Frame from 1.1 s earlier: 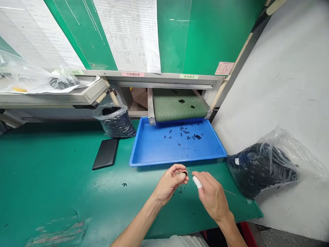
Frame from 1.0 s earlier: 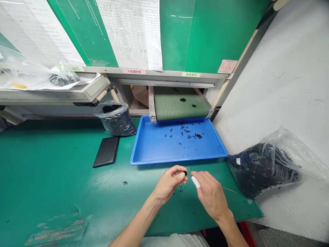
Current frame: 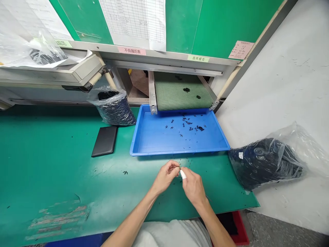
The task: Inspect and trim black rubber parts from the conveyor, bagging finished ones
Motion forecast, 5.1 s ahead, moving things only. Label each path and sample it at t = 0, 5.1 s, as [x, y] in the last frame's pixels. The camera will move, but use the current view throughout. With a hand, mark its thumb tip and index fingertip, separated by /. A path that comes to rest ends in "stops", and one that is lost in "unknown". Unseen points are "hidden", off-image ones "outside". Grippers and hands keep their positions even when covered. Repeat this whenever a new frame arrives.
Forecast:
black rubber ring: [179, 169] [109, 97]
left hand: [180, 168]/[180, 168] [110, 98]/[111, 97]

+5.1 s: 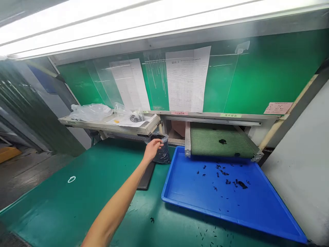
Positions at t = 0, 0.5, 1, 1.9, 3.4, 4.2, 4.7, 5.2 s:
black rubber ring: hidden hidden outside [214, 242] hidden hidden hidden hidden
black rubber ring: [242, 185] [242, 185] [242, 185] [242, 185] outside [208, 244] hidden hidden
black rubber ring: hidden hidden hidden [236, 169] [236, 169] [236, 169] [234, 166] [229, 191]
left hand: [161, 142]/[162, 142] [157, 136]/[162, 134] [216, 242]/outside [213, 231]/[215, 241] outside [208, 236]/[212, 241] unknown

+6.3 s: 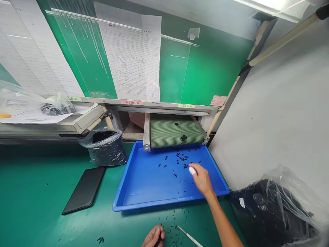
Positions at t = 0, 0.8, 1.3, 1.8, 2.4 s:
black rubber ring: [184, 138] [183, 160] outside [169, 246] hidden
right hand: [194, 172]/[188, 166] [189, 163]/[183, 159] outside [182, 232]/[176, 233] [188, 163]/[187, 162]

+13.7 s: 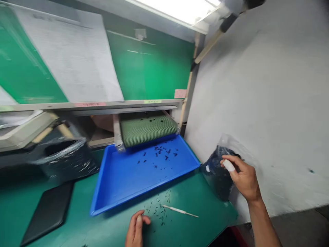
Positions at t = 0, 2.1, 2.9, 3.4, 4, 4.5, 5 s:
black rubber ring: hidden hidden hidden hidden [155, 176] [154, 223] [154, 220]
left hand: [141, 218]/[143, 216] [143, 114]/[142, 112] unknown

